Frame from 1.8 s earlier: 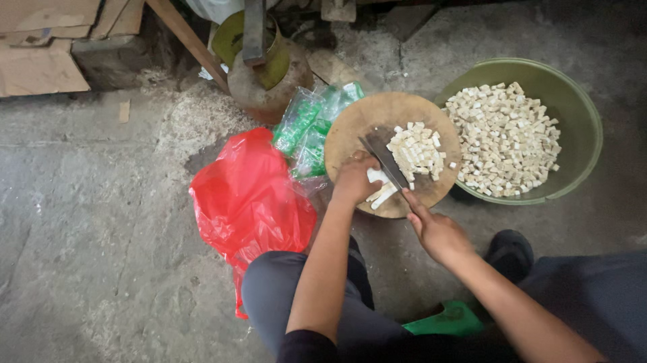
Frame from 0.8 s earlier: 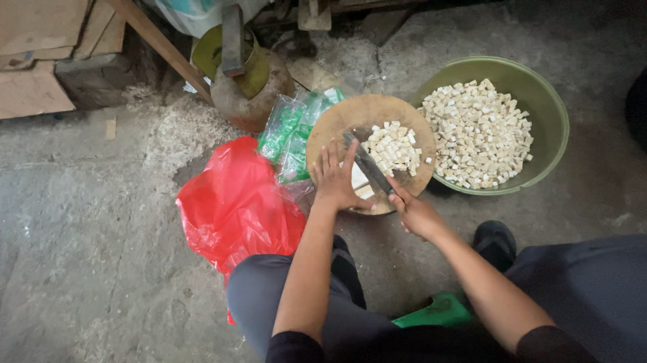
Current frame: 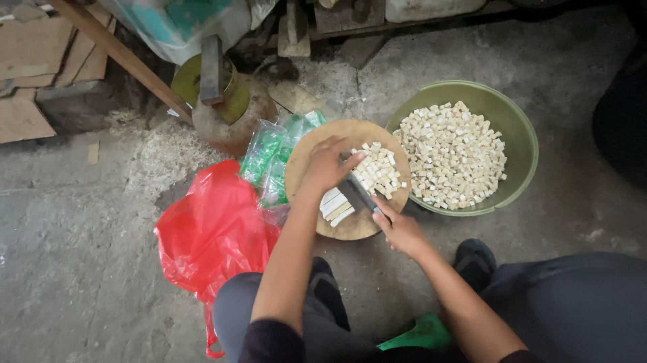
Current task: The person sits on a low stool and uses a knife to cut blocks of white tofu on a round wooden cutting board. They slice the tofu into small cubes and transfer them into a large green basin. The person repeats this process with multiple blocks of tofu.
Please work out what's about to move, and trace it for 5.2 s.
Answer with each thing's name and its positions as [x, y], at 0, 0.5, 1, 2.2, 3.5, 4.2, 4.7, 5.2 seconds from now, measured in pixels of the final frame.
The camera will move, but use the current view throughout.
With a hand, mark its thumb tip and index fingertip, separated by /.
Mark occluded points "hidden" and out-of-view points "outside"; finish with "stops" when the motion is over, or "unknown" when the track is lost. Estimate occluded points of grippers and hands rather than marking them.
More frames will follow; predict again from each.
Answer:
large kitchen knife: [365, 197] [410, 168] [454, 154] [373, 193] [371, 191] [357, 181] [366, 192] [363, 189]
pile of diced tofu cubes: [377, 169] [415, 150] hidden hidden hidden hidden hidden hidden
bunch of cut tofu pieces: [336, 206] [336, 206] [336, 206] [352, 189] [353, 193] [351, 185] [357, 192] [356, 188]
left hand: [362, 157]/[352, 138] [424, 121]/[413, 121] [375, 173]/[355, 120] [358, 209]/[335, 158] [358, 212]/[351, 183] [357, 208]/[351, 178] [357, 207]/[348, 180] [357, 200]/[349, 185]
right hand: [373, 215]/[374, 197] [424, 186]/[425, 173] [453, 179]/[464, 165] [390, 226]/[389, 200] [387, 220]/[384, 195] [374, 213]/[371, 189] [384, 227]/[382, 201] [385, 230]/[381, 203]

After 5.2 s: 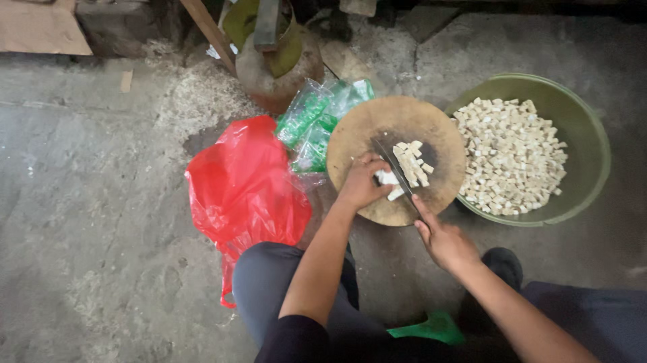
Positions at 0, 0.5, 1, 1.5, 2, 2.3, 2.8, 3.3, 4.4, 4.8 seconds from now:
large kitchen knife: [400, 178] [407, 177] [398, 178] [391, 182] [401, 184] [398, 190] [396, 187] [391, 183] [399, 176] [458, 145]
bunch of cut tofu pieces: [396, 176] [397, 173] [402, 172] [404, 171] [405, 172] [407, 173] [409, 171] [411, 168] [409, 166] [405, 166]
left hand: [391, 188]/[386, 171] [390, 187]/[385, 170] [386, 189]/[381, 171] [385, 187]/[380, 172] [384, 190]/[381, 173] [384, 192]/[379, 175] [384, 191]/[379, 176] [382, 189]/[378, 177] [391, 189]/[384, 170] [402, 200]/[383, 157]
right hand: [416, 226]/[417, 197] [420, 210]/[423, 189] [407, 225]/[410, 196] [402, 222]/[403, 194] [412, 212]/[416, 189] [407, 228]/[411, 200] [402, 225]/[405, 197] [397, 219]/[398, 192] [407, 208]/[411, 185] [474, 188]/[473, 155]

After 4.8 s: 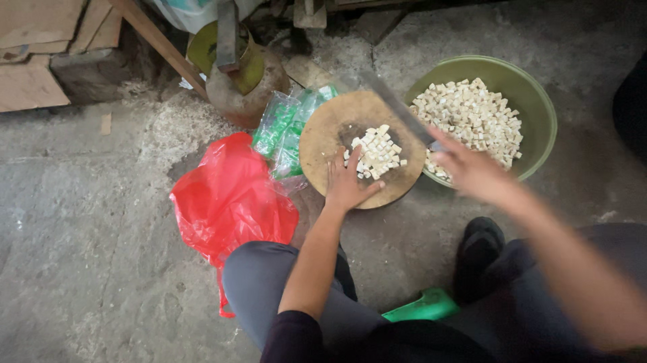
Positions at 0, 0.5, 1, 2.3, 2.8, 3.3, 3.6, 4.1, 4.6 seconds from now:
large kitchen knife: [412, 121] [583, 97] outside [636, 98] [597, 107] [582, 100] [529, 96] [393, 149] [370, 150]
bunch of cut tofu pieces: [376, 152] [375, 152] [416, 133] hidden hidden hidden hidden hidden hidden
red plastic bag: [231, 203] [231, 203] [231, 203] [231, 203] [231, 203] [231, 203] [231, 203] [233, 203] [219, 193]
left hand: [379, 184]/[355, 147] [400, 176]/[360, 135] [428, 160]/[408, 109] [521, 119]/[528, 90] [417, 93]/[414, 101] [144, 299]/[169, 303] [194, 284]/[205, 279] [207, 249]/[230, 235] [241, 156]/[251, 154]
right hand: [432, 156]/[429, 128] [594, 165]/[604, 126] outside [643, 163]/outside [605, 140]/[617, 111] [598, 138]/[617, 108] [542, 140]/[556, 116] [420, 181]/[416, 157] [352, 189]/[355, 160]

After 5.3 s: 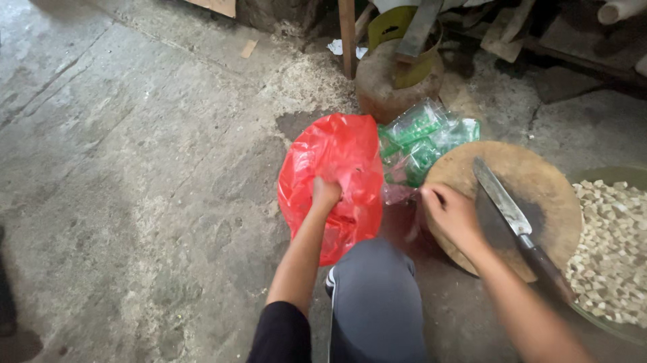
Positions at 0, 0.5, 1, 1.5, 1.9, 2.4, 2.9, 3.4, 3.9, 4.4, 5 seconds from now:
large kitchen knife: [515, 218] [517, 218] [521, 236] outside outside outside outside outside outside outside outside
whole white tofu block: hidden hidden hidden [204, 222] [481, 177] [623, 280] outside [640, 319] outside [612, 301] outside
green-printed plastic tofu wrapper: hidden hidden hidden [201, 217] [479, 174] [623, 280] outside [640, 319] outside [612, 301] outside
left hand: [341, 180]/[340, 178] [344, 189]/[340, 192] [328, 216]/[319, 212] [239, 227]/[209, 201] [488, 221]/[485, 150] [643, 252]/[643, 241] outside outside outside outside [630, 235]/outside
right hand: [427, 193]/[427, 189] [528, 267]/[544, 243] [529, 272]/[540, 250] outside outside outside outside outside outside [625, 335]/outside outside

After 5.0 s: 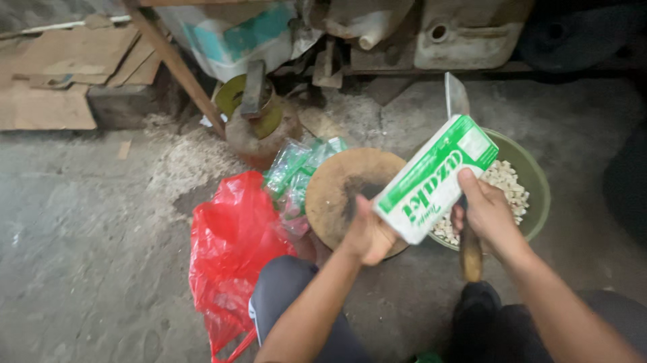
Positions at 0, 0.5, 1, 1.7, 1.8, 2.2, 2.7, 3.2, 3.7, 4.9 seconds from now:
large kitchen knife: [458, 109] [437, 206] [411, 221] [397, 244] [388, 250] [364, 257] [400, 193] [391, 223] stops
whole white tofu block: [436, 179] [420, 175] [411, 172] [406, 183] [386, 199] [332, 179] [262, 175] [351, 194] [367, 190] [368, 216]
green-printed plastic tofu wrapper: [436, 179] [423, 170] [408, 172] [397, 189] [371, 210] [306, 198] hidden [321, 207] [317, 271] [517, 136]
left hand: [372, 197]/[409, 186] [404, 194]/[401, 177] [397, 188]/[397, 174] [337, 190]/[409, 180] [338, 175]/[407, 176] [308, 161]/[336, 153] [218, 178]/[273, 142] [321, 190]/[352, 171] [339, 176]/[367, 168] [374, 203]/[359, 181]
right hand: [460, 176]/[451, 204] [423, 210]/[424, 227] [404, 234]/[413, 252] [410, 230]/[412, 255] [403, 232]/[408, 259] [394, 268]/[397, 297] [420, 221]/[422, 198] [384, 150]/[378, 158] [362, 305]/[365, 302] [529, 136]/[529, 142]

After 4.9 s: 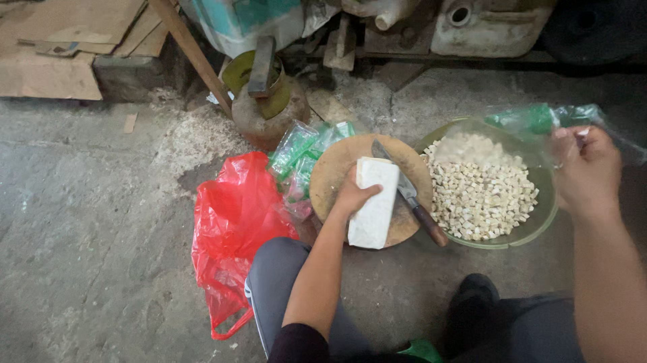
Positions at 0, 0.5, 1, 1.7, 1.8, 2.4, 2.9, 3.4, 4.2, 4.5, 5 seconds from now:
large kitchen knife: [406, 189] [406, 189] [406, 189] [421, 187] [423, 177] [411, 198] [412, 202] [418, 208] [405, 186] [400, 173] [393, 161]
whole white tofu block: [373, 203] [367, 207] [367, 207] [369, 203] [369, 204] [385, 191] [381, 195] [379, 194] [380, 191] stops
green-printed plastic tofu wrapper: [541, 126] [427, 282] [312, 159] [276, 144] stops
left hand: [380, 189]/[365, 166] [410, 192]/[397, 165] [281, 138]/[276, 134] [366, 191]/[335, 184] [366, 202]/[339, 199] [386, 197]/[365, 200] [373, 209]/[372, 216] [367, 219]/[351, 186] [397, 224]/[373, 164] stops
right hand: [551, 127]/[550, 133] [440, 237]/[442, 246] [432, 216]/[439, 203] [433, 208]/[437, 203] [436, 197]/[438, 196] [432, 231]/[439, 216] [430, 234]/[436, 217] [419, 244]/[428, 224] [407, 231]/[412, 209] [404, 232]/[406, 208] [404, 233]/[406, 207]

